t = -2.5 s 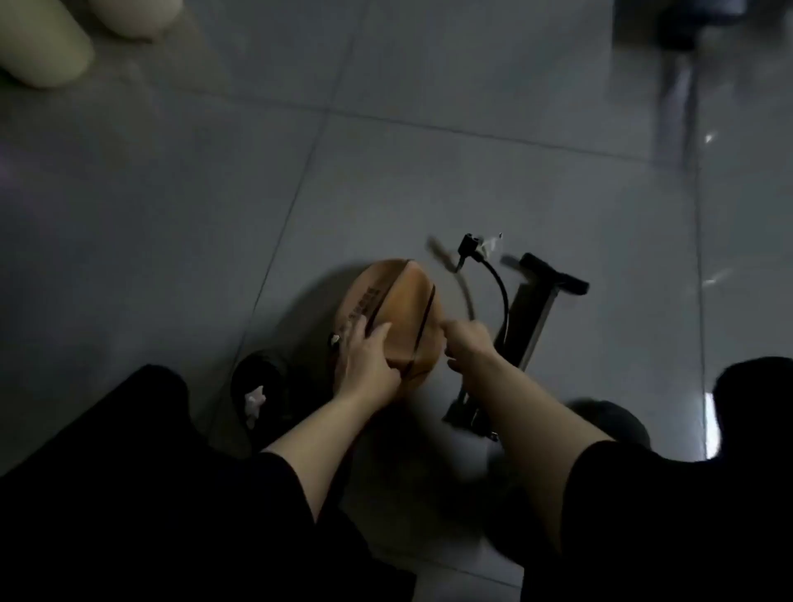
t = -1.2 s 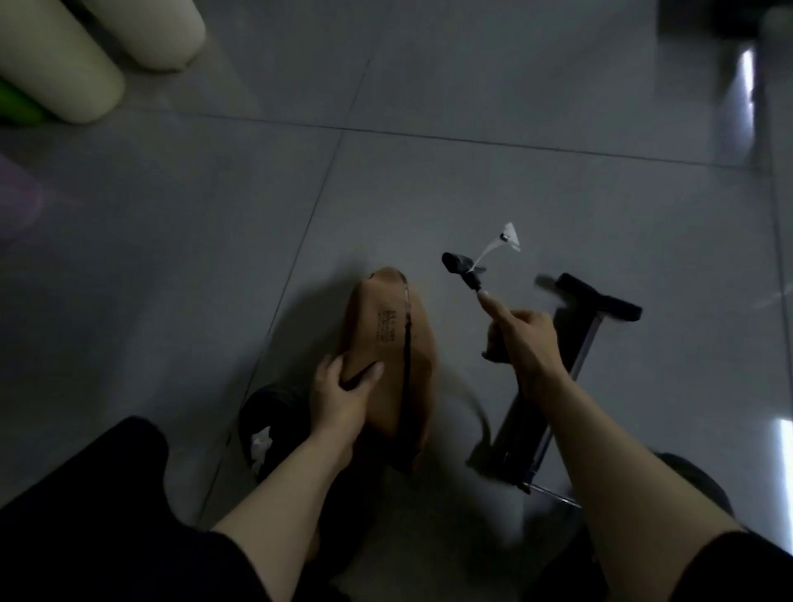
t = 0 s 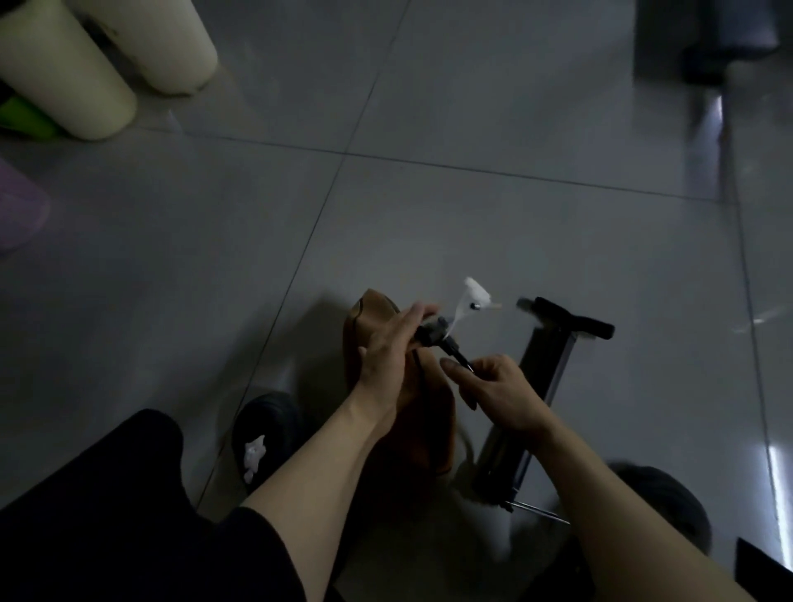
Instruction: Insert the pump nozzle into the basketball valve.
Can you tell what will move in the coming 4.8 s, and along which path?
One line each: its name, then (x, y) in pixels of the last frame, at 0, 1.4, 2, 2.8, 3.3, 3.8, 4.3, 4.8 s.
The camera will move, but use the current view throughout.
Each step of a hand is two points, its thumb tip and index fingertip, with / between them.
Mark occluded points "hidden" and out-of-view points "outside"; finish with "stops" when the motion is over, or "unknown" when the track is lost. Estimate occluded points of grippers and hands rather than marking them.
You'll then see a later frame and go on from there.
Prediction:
pump hose nozzle with needle and white adapters: (437, 333) (434, 355) (451, 353) (449, 415) (437, 407) (445, 418) (434, 410) (436, 405)
left hand: (430, 307)/(445, 309) (468, 336)/(454, 338) (450, 333)/(448, 332) (405, 371)/(364, 355) (409, 378)/(369, 367) (434, 386)/(370, 368) (421, 380)/(375, 371) (411, 377)/(381, 370)
right hand: (442, 361)/(467, 402) (478, 346)/(472, 330) (492, 314)/(476, 314) (444, 363)/(439, 367) (436, 363)/(438, 370) (451, 365)/(450, 381) (438, 354)/(435, 370) (441, 354)/(440, 372)

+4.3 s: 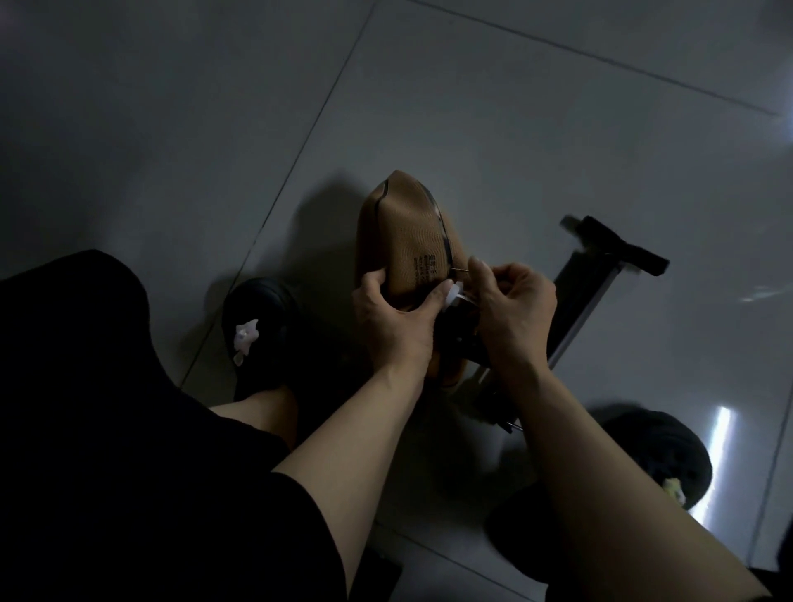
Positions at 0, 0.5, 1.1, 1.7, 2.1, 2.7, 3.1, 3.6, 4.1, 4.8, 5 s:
deflated orange basketball: (413, 273) (412, 277) (416, 277) (412, 272) (413, 271) (392, 283) (381, 294) (357, 298) (351, 302) (340, 298) (341, 302)
pump hose nozzle with needle and white adapters: (458, 318) (460, 314) (457, 316) (462, 299) (468, 310) (445, 321) (441, 352) (406, 342) (393, 321) (382, 323) (380, 324)
left hand: (450, 281)/(395, 265) (437, 277)/(401, 265) (440, 286)/(407, 270) (437, 255)/(391, 261) (426, 259)/(419, 275) (409, 279)/(401, 297) (397, 280)/(380, 301) (392, 310)/(412, 258) (358, 326)/(391, 269) stops
right hand: (476, 255)/(469, 273) (479, 256)/(473, 276) (468, 258)/(482, 276) (463, 246)/(477, 277) (469, 260)/(477, 289) (440, 289)/(450, 303) (434, 294)/(424, 315) (399, 287)/(395, 316) (384, 289)/(387, 284) (380, 303)/(395, 316) (376, 300)/(395, 312)

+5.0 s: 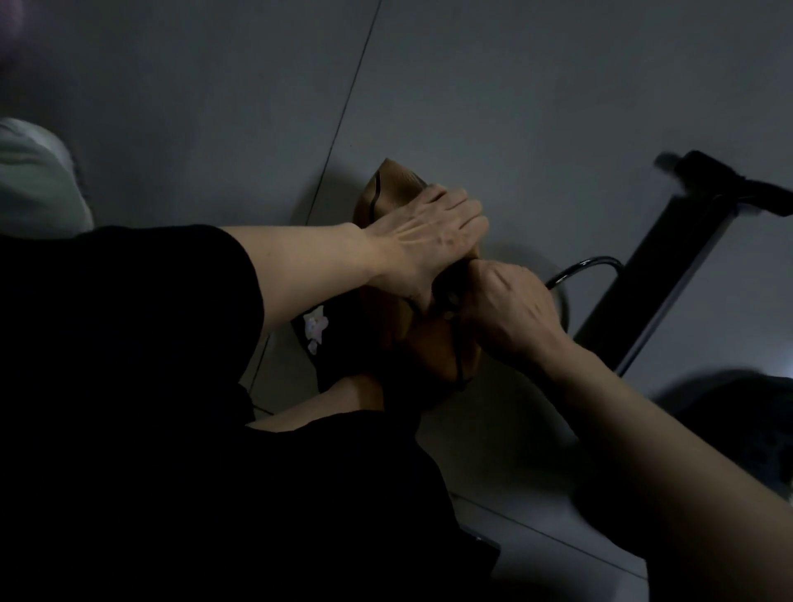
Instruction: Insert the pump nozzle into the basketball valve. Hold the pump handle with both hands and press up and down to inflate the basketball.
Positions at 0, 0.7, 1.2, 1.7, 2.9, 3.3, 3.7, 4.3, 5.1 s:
deflated orange basketball: (415, 283) (416, 273) (421, 272) (410, 275) (411, 273) (414, 276) (416, 271) (460, 247) (519, 285)
black T-handle air pump: (659, 271) (659, 271) (659, 271) (659, 271) (659, 271) (659, 271) (659, 271) (657, 289) outside
pump hose nozzle with needle and white adapters: (460, 304) (464, 289) (474, 287) (463, 290) (466, 293) (456, 291) (454, 283) (488, 307) (488, 307)
left hand: (435, 305)/(465, 238) (445, 296)/(469, 217) (434, 307)/(464, 228) (434, 307)/(450, 229) (452, 278)/(463, 232) (453, 247)/(457, 239) (468, 231)/(465, 232) (545, 264)/(534, 262) outside
right hand: (453, 278)/(476, 290) (469, 249)/(467, 273) (480, 252)/(484, 279) (458, 272)/(464, 284) (458, 255)/(457, 276) (451, 265)/(464, 267) (454, 263)/(469, 267) (658, 260)/(673, 275) (730, 214)/(759, 181)

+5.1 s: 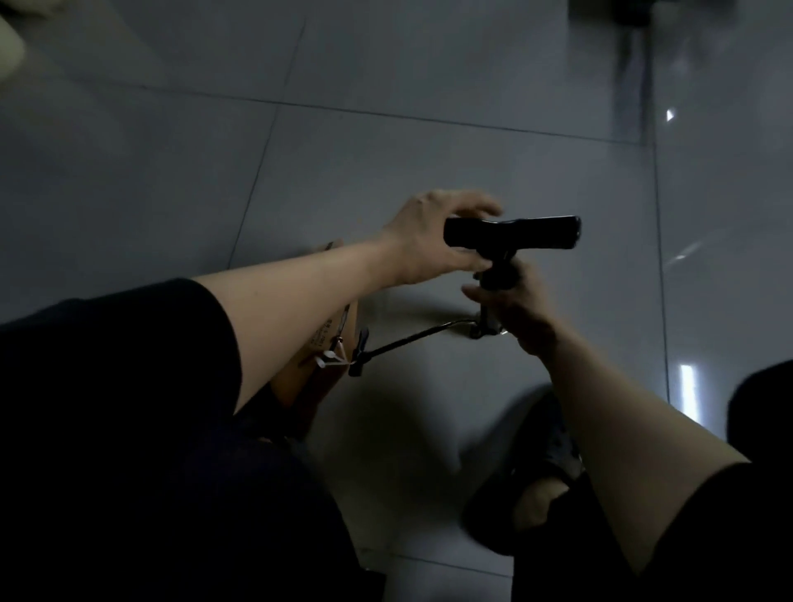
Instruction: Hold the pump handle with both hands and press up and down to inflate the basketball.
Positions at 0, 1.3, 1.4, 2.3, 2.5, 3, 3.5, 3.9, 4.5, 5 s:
deflated orange basketball: (312, 338) (312, 338) (312, 338) (312, 338) (312, 338) (312, 338) (299, 320) (302, 307) (306, 307) (305, 300)
black T-handle air pump: (501, 267) (504, 335) (495, 349) (528, 360) (578, 342) (512, 375) (525, 413) stops
pump hose nozzle with needle and white adapters: (358, 356) (358, 356) (358, 356) (358, 356) (358, 356) (358, 356) (354, 377) (353, 369) (350, 362) (347, 358)
left hand: (486, 257)/(498, 212) (479, 311)/(505, 302) (474, 325)/(501, 323) (517, 412)/(517, 379) (580, 427)/(575, 358) (455, 380)/(444, 335) (307, 327)/(278, 304) (319, 320)/(296, 309) (315, 317)/(305, 312) (315, 314)/(310, 314)
right hand: (462, 288)/(474, 268) (481, 329)/(512, 345) (478, 351)/(504, 359) (533, 400)/(544, 394) (613, 359)/(617, 350) (519, 388)/(529, 378) (330, 411)/(334, 414) (337, 325)/(345, 337) (340, 341)/(332, 355) (332, 336)/(331, 352)

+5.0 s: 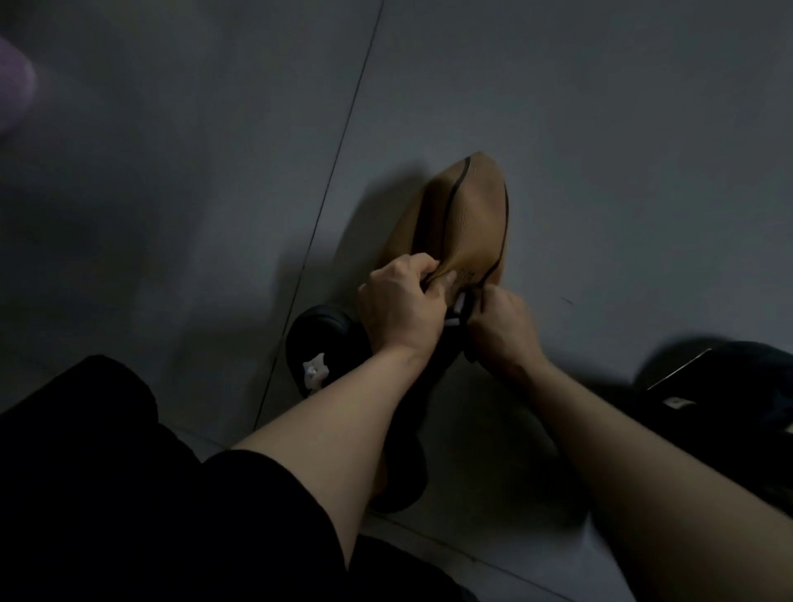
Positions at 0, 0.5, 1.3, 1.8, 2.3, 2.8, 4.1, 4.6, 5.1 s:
deflated orange basketball: (451, 246) (602, 260) (623, 265) (578, 256) (577, 254) (577, 254) (581, 253) (594, 234) (627, 136)
pump hose nozzle with needle and white adapters: (461, 318) (582, 318) (556, 301) (549, 288) (548, 282) (547, 271) (529, 300) (558, 278) (591, 255)
left hand: (451, 265)/(442, 264) (568, 237)/(549, 241) (567, 257)/(550, 277) (516, 221)/(516, 256) (508, 216)/(519, 254) (503, 217)/(513, 263) (506, 234)/(501, 275) (518, 226)/(529, 272) (561, 202)/(587, 236)
right hand: (464, 296)/(462, 317) (658, 283)/(648, 303) (603, 256)/(574, 259) (622, 250)/(592, 264) (633, 224)/(548, 260) (601, 258)/(553, 243) (521, 249)/(542, 275) (577, 219)/(575, 229) (634, 263)/(606, 237)

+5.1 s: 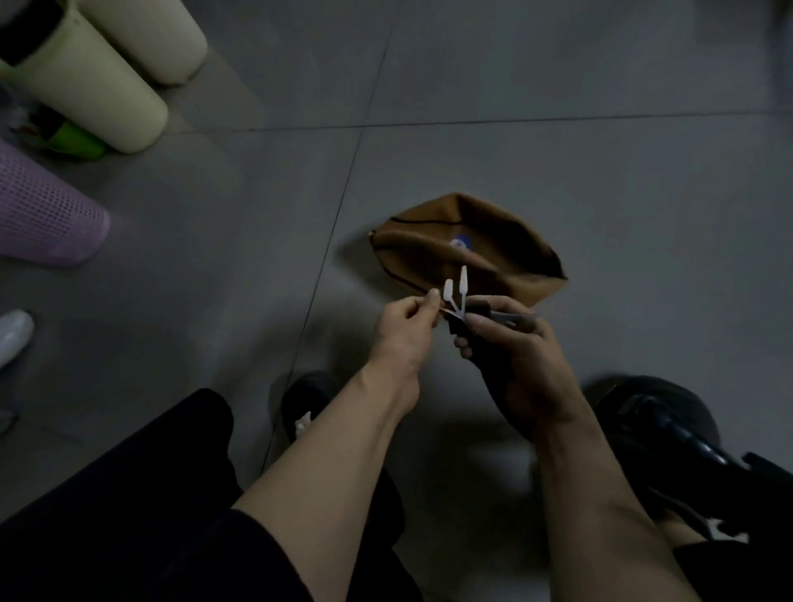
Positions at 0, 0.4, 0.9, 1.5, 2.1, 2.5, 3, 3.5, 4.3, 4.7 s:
pump hose nozzle with needle and white adapters: (473, 320) (458, 303) (477, 311) (446, 317) (442, 321) (465, 313) (482, 315) (467, 353) (451, 339) (453, 346)
left hand: (436, 290)/(452, 309) (407, 269)/(424, 287) (469, 292)/(462, 304) (451, 316)/(436, 322) (430, 309)/(439, 321) (414, 302)/(441, 316) (426, 307)/(436, 307) (436, 313)/(451, 311) (445, 303)/(444, 294) (453, 305)/(452, 297)
right hand: (467, 324)/(458, 309) (454, 309)/(449, 301) (502, 291)/(466, 292) (496, 282)/(439, 352) (473, 324)/(422, 347) (488, 319)/(444, 333) (509, 317)/(455, 334) (490, 263)/(485, 263) (466, 295)/(468, 313) (467, 300)/(466, 317)

